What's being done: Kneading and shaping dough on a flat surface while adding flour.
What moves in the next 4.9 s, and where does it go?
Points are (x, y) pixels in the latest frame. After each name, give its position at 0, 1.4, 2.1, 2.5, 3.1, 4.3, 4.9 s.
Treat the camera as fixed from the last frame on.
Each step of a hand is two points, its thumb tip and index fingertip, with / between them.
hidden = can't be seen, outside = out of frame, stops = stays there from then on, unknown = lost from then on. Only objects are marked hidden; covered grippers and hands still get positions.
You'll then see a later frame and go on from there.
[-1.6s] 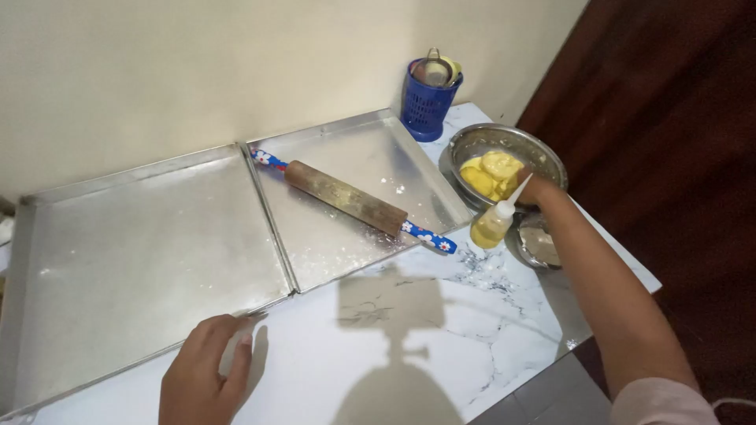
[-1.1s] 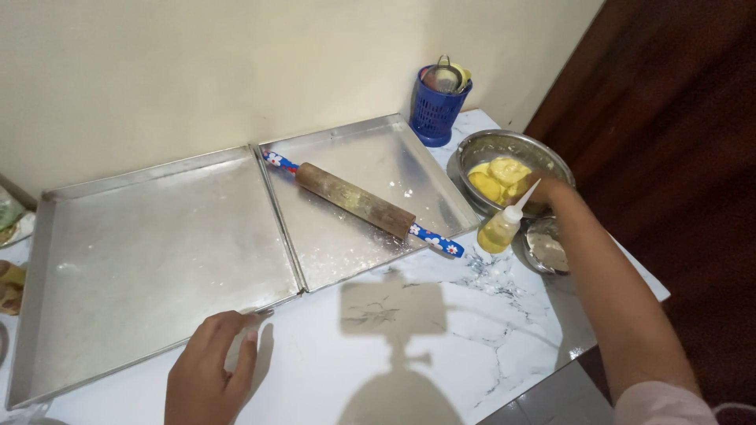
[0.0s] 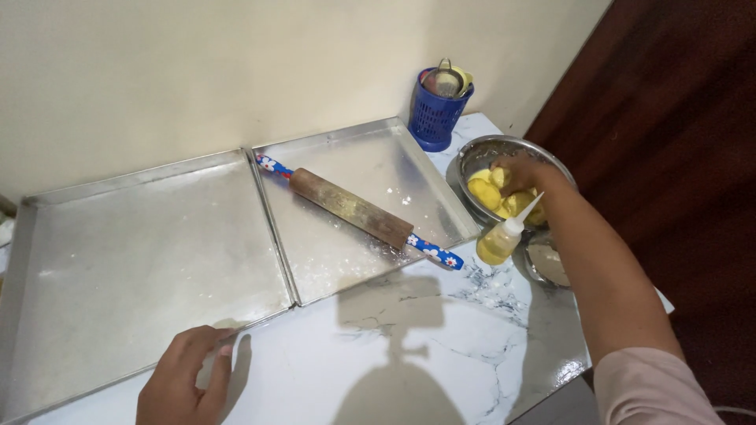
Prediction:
yellow dough lump: (499, 177) (498, 177) (497, 177) (500, 180) (501, 179) (510, 171) (518, 164)
right hand: (502, 199)/(489, 169) (497, 196)/(491, 168) (498, 195)/(494, 165) (505, 204)/(489, 171) (500, 200)/(496, 171) (499, 188)/(511, 165) (503, 168)/(519, 157)

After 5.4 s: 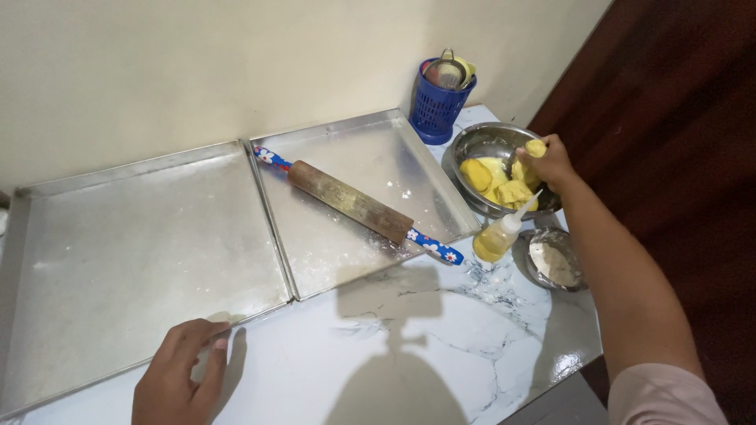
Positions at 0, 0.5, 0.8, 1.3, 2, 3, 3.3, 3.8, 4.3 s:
yellow dough lump: (529, 157) (529, 149) (534, 147) (531, 142) (495, 148) (501, 143) (496, 154) stops
right hand: (516, 150)/(534, 146) (516, 143)/(543, 134) (523, 138)/(551, 133) (539, 122)/(564, 124) (506, 138)/(511, 138) (500, 138)/(516, 143) (496, 148)/(508, 135) (507, 203)/(495, 175) (499, 195)/(496, 178)

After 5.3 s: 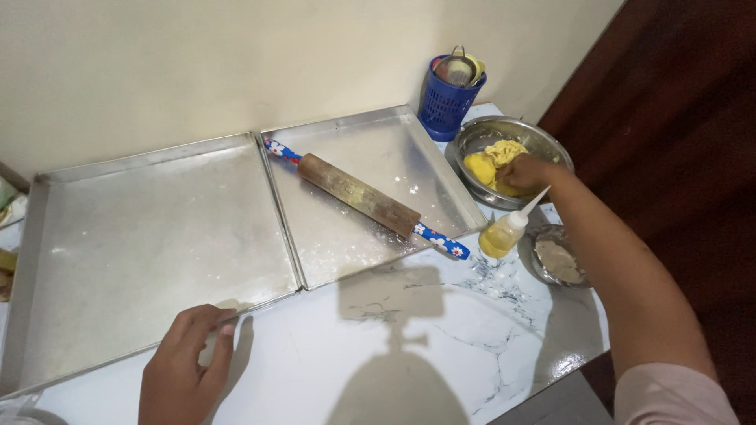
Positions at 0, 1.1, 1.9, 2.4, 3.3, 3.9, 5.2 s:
yellow dough lump: (504, 152) (504, 152) (504, 152) (504, 152) (505, 149) (506, 146) (530, 126)
right hand: (506, 181)/(497, 179) (511, 199)/(502, 174) (521, 178)/(522, 154) (511, 185)/(512, 164) (502, 172)/(497, 134) (502, 167)/(504, 137) (526, 119)/(531, 117)

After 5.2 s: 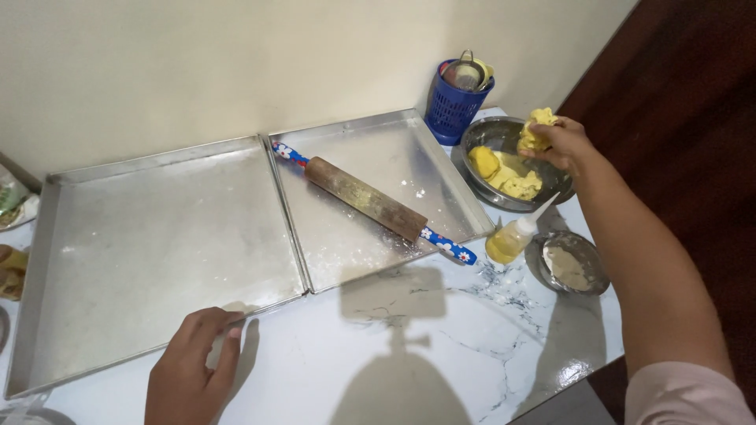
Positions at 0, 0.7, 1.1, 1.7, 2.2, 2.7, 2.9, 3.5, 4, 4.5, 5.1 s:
yellow dough lump: (536, 131) (523, 150) (524, 151) (526, 155) (539, 128) (537, 122) (535, 124) (547, 117) (542, 99) (379, 243) (295, 307)
left hand: (240, 327)/(235, 319) (235, 332)/(233, 324) (236, 331)/(232, 321) (277, 341)/(283, 322) (351, 306)/(352, 296) (333, 304)/(337, 286) (333, 300)/(336, 283) (333, 302)/(338, 286) (330, 299)/(333, 281) (218, 291)/(218, 271) (213, 306)/(213, 287)
right hand: (532, 124)/(538, 122) (520, 145)/(528, 130) (524, 153)/(534, 114) (521, 159)/(534, 138) (536, 126)/(555, 112) (532, 118)/(551, 101) (532, 119)/(548, 103) (560, 102)/(565, 104) (571, 85)/(554, 94) (390, 230)/(381, 211) (297, 326)/(288, 291)

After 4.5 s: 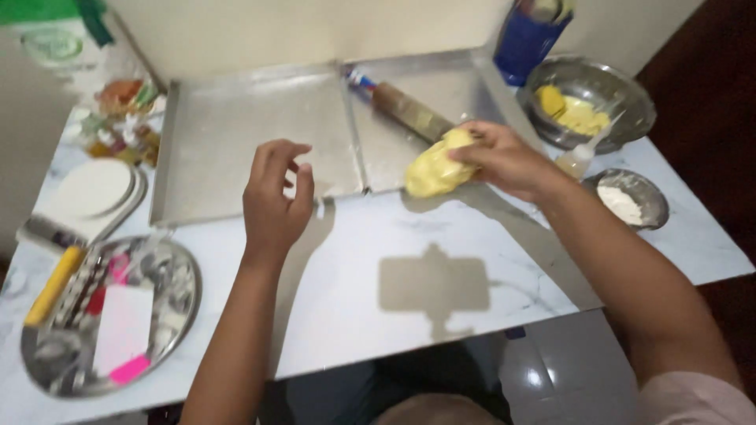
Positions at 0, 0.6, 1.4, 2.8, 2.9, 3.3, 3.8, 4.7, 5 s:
yellow dough lump: (439, 165) (361, 205) (375, 223) (362, 231) (361, 231) (363, 235) stops
left hand: (305, 167)/(307, 151) (297, 186)/(299, 172) (298, 188)/(302, 172) (305, 192)/(308, 178) stops
right hand: (452, 151)/(446, 136) (358, 222)/(354, 193) (384, 244)/(355, 210) (375, 252)/(344, 203) (375, 251)/(343, 204) (378, 250)/(357, 215) (385, 232)/(362, 211) (378, 249)/(367, 240) (385, 242)/(373, 228)

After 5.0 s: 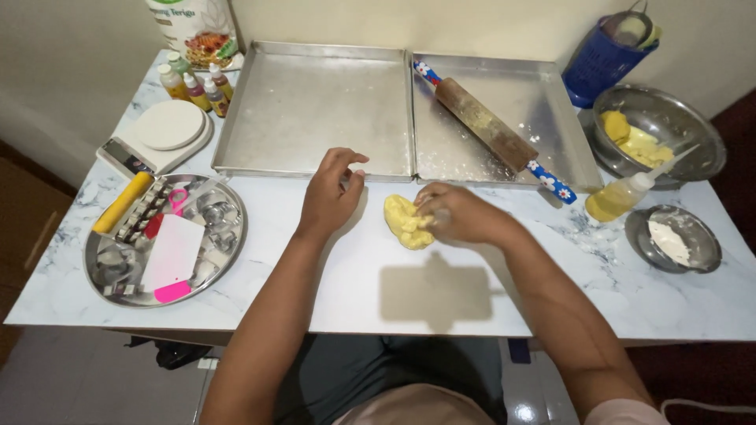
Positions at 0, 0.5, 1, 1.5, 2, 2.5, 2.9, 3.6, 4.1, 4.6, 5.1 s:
left hand: (362, 174)/(368, 160) (363, 175)/(369, 162) (363, 177)/(369, 163) (373, 181)/(377, 168) (388, 187)/(393, 175) (392, 185)/(396, 172) (388, 186)/(394, 172) (390, 184)/(396, 172) (391, 182)/(395, 174) (388, 184)/(395, 172) (378, 182)/(385, 170)
right hand: (427, 230)/(416, 215) (430, 226)/(417, 214) (421, 223)/(413, 209) (518, 210)/(501, 195) (695, 229)/(685, 216) (669, 244)/(662, 231) (675, 246)/(673, 229) (685, 248)/(681, 232) (693, 240)/(690, 224) (697, 223)/(699, 215) (523, 192)/(518, 178)

